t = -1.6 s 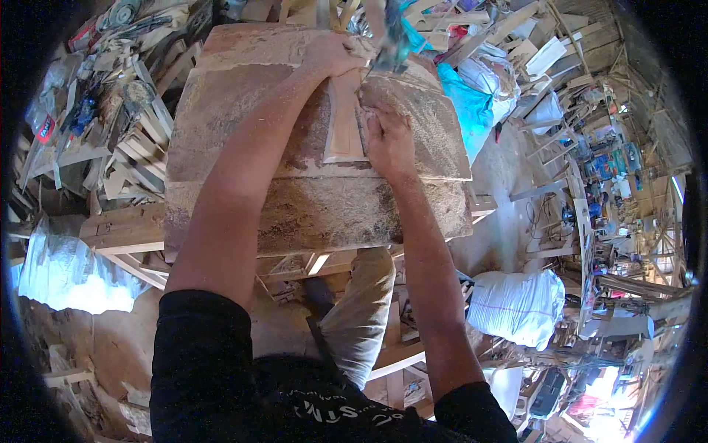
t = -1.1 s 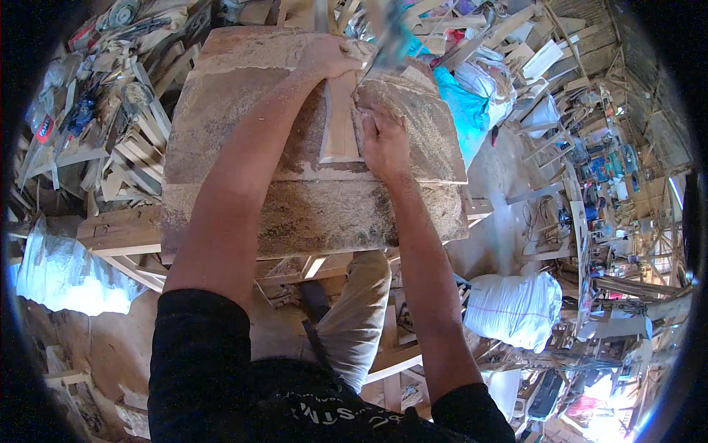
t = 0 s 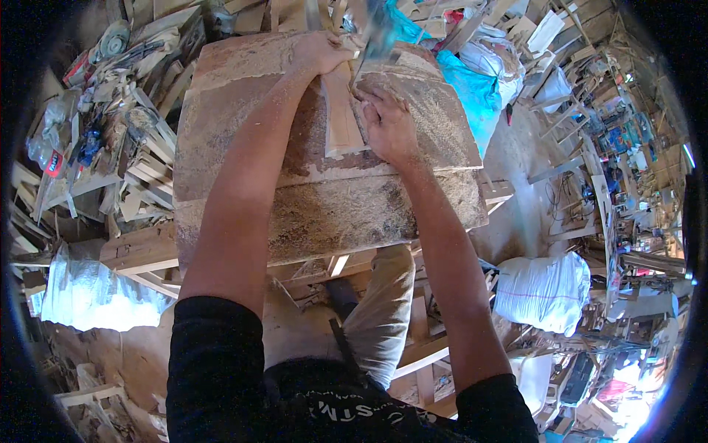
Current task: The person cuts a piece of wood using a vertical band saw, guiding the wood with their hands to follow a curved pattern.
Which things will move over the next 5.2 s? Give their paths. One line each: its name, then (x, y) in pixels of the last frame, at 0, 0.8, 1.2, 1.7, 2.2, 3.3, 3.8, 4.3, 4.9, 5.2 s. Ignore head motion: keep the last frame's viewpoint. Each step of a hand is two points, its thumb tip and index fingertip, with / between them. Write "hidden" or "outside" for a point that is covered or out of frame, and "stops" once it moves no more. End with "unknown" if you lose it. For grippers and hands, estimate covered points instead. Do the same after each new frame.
curved wooden workpiece: (338, 91) (330, 85) (330, 96) (331, 96) (333, 92) (338, 88) (336, 82) (337, 80) stops
left hand: (354, 57)/(337, 43) (347, 56)/(328, 41) (335, 66)/(310, 48) (326, 59)/(301, 51) (331, 59)/(308, 49) (337, 54)/(317, 39) (350, 49)/(314, 40) (346, 47)/(327, 33) (343, 42)/(328, 26) (350, 45)/(325, 32)
right hand: (365, 107)/(361, 92) (362, 97)/(369, 84) (365, 94)/(370, 80) (366, 87)/(366, 78) (366, 85)/(367, 79) (363, 83)/(367, 75) (361, 81)/(364, 75) (360, 81)/(362, 76) (358, 79)/(360, 69) (364, 77)/(364, 75)

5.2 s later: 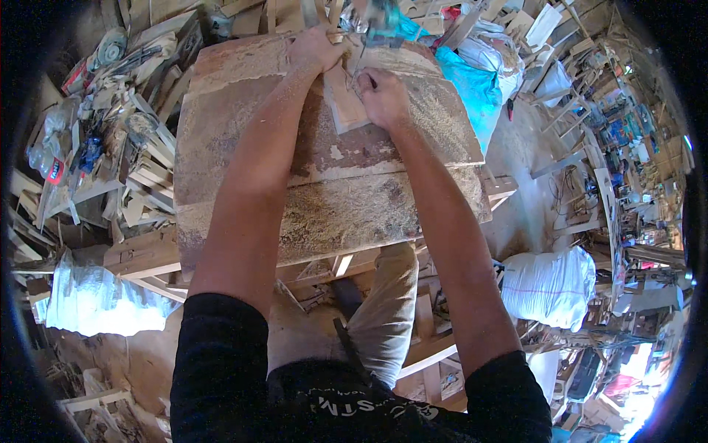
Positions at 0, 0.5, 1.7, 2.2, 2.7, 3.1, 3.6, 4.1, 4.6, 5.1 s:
curved wooden workpiece: (334, 75) (330, 74) (335, 72) (333, 70) (332, 70) (325, 81) (305, 65) (303, 65) (310, 70) (328, 65)
left hand: (347, 45)/(321, 33) (345, 46)/(320, 36) (349, 42)/(333, 29) (346, 42)/(332, 29) (346, 40)/(333, 29) (338, 49)/(320, 40) (331, 33)/(318, 26) (331, 34)/(319, 27) (337, 36)/(327, 28) (346, 37)/(333, 27)
right hand: (361, 76)/(362, 74) (357, 80)/(358, 74) (358, 71)/(360, 72) (353, 70)/(359, 70) (346, 71)/(359, 73) (339, 77)/(351, 81) (329, 83)/(344, 84) (323, 71)/(336, 72) (337, 76)/(356, 84) (333, 64)/(351, 64)

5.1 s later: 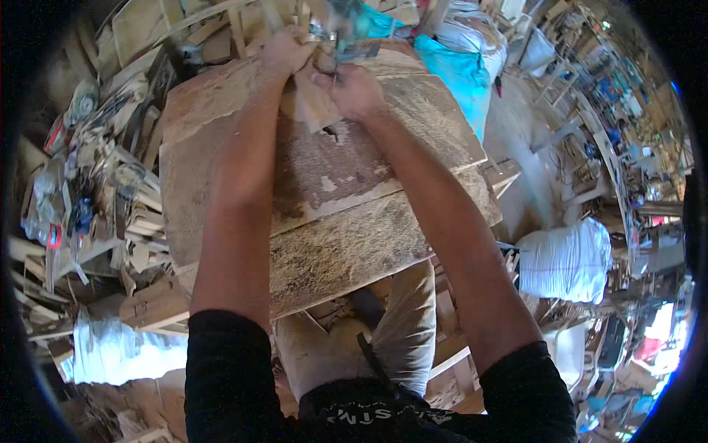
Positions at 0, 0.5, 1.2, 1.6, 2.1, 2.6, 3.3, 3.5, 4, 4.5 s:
curved wooden workpiece: (303, 80) (310, 75) (256, 94) (228, 123) (212, 145) (233, 195) (237, 174) (247, 171) (266, 155) (265, 140)
wooden offcut strip: hidden hidden (385, 80) (513, 231) (446, 304) hidden hidden hidden hidden hidden
left hand: (317, 45)/(300, 36) (319, 41)/(304, 27) (246, 67)/(251, 52) (208, 100)/(199, 84) (177, 172)/(167, 147) (197, 236)/(185, 217) (192, 165)/(178, 162) (232, 198)/(218, 173) (241, 186)/(228, 159) (236, 173)/(221, 148)
right hand: (308, 80)/(327, 74) (321, 74)/(332, 65) (408, 108)/(413, 104) (517, 250)/(509, 239) (449, 312)/(443, 309) (472, 239)/(478, 230) (433, 287)/(424, 276) (412, 286)/(404, 277) (230, 141)/(243, 126) (236, 121)/(249, 97)

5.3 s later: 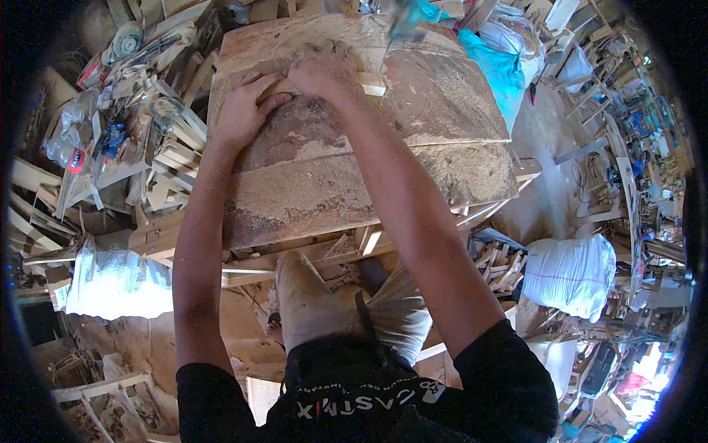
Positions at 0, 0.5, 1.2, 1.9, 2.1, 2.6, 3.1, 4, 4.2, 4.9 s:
curved wooden workpiece: (317, 82) (319, 82) (307, 92) (339, 173) (323, 136) (320, 97) (317, 87) (320, 85) stops
left hand: (288, 97)/(279, 75) (289, 95)/(281, 71) (274, 98)/(272, 73) (332, 206)/(319, 170) (280, 157)/(278, 129) (282, 110)/(278, 88) (279, 97)/(273, 75) (278, 91)/(273, 71) (281, 90)/(276, 70) (284, 90)/(278, 69)
right hand: (294, 64)/(308, 44) (297, 62)/(313, 41) (281, 77)/(285, 68) (350, 132)/(372, 119) (291, 120)/(300, 95) (297, 77)/(303, 60) (293, 70)/(302, 52) (293, 70)/(305, 50) (296, 66)/(307, 45) (300, 67)/(310, 47)

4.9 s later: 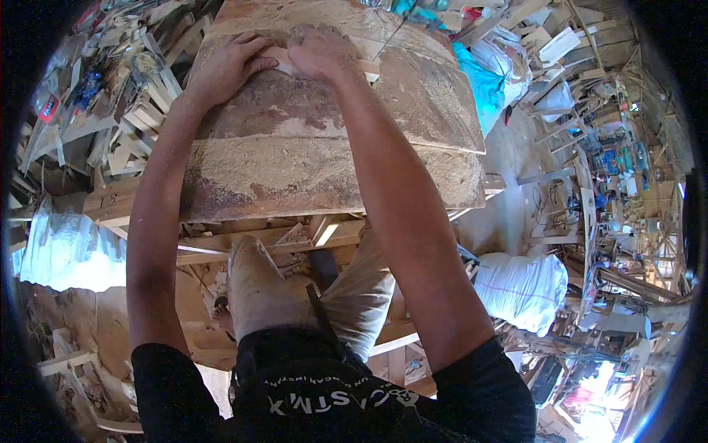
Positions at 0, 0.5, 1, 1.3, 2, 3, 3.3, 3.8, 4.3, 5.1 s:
curved wooden workpiece: (312, 62) (304, 61) (314, 59) (313, 60) (311, 58) (306, 55) (304, 55) (305, 53) (294, 48) (303, 42)
left hand: (271, 63)/(270, 41) (265, 60)/(266, 40) (274, 60)/(271, 38) (273, 60)/(273, 38) (269, 61)/(267, 41) (266, 59)/(266, 36) (268, 60)/(264, 40) (270, 59)/(267, 39) (267, 55)/(264, 35) (262, 45)/(267, 28)
right hand: (293, 43)/(306, 25) (291, 45)/(300, 22) (294, 42)/(305, 23) (286, 45)/(302, 25) (289, 46)/(300, 25) (288, 44)/(293, 21) (284, 46)/(291, 20) (282, 48)/(294, 28) (287, 36)/(288, 25) (272, 35)/(276, 32)

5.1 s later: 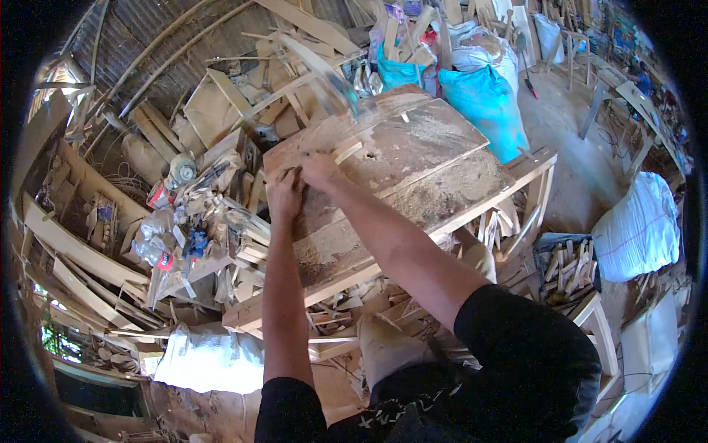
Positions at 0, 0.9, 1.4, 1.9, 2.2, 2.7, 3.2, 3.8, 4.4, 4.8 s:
curved wooden workpiece: (325, 163) (413, 158) (410, 144) (408, 138) (406, 138) (409, 136) (407, 135) (413, 130) (421, 130) (406, 134)
left hand: (302, 178)/(298, 167) (298, 227)/(285, 215) stops
right hand: (305, 169)/(306, 166) (396, 148)/(395, 142) (380, 138)/(384, 126) (387, 137)/(386, 123) (385, 136)/(384, 122) (385, 135)/(380, 120) (383, 137)/(384, 133) (388, 133)/(389, 122) (394, 134)/(396, 123) (381, 133)/(387, 129)

